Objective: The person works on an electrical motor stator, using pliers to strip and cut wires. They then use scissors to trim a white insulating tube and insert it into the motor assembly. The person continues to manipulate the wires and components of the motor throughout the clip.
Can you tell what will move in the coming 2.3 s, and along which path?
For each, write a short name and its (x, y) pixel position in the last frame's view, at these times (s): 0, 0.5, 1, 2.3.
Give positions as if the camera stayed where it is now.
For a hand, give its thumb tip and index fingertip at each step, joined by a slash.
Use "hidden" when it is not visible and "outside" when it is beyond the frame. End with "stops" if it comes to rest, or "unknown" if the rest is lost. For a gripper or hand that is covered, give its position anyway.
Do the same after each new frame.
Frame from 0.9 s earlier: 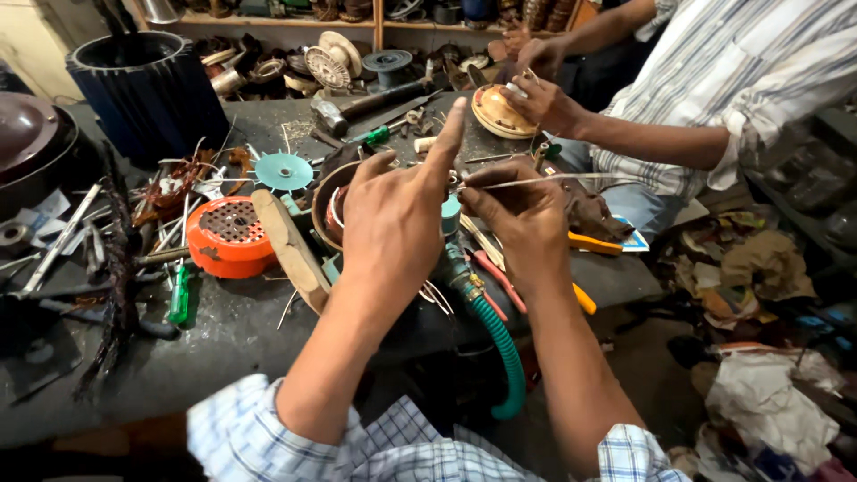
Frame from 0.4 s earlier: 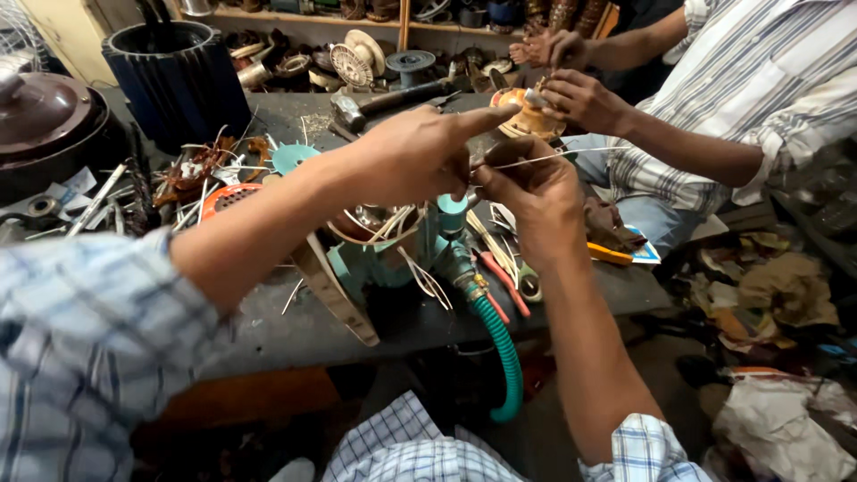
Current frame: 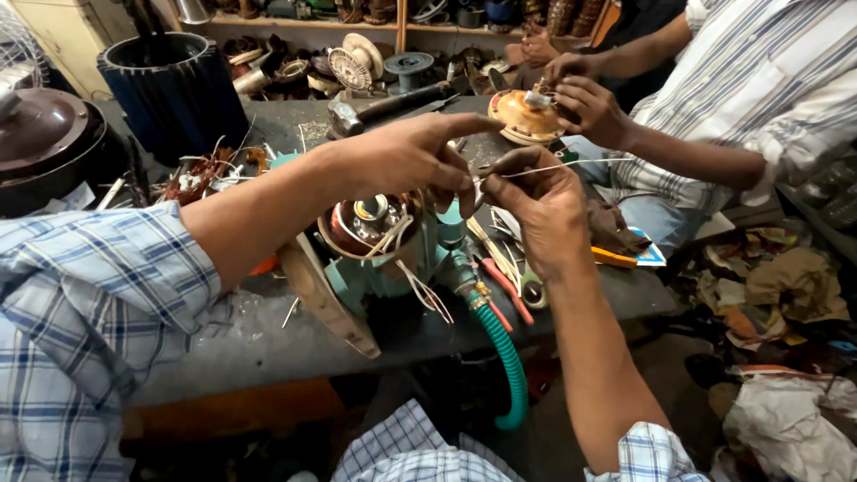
thin white insulating tube: (561, 165) (566, 161) (569, 167) (551, 183)
right hand: (489, 179)/(499, 164) (487, 174)/(493, 161) (490, 178)/(496, 166) (478, 187)/(481, 178)

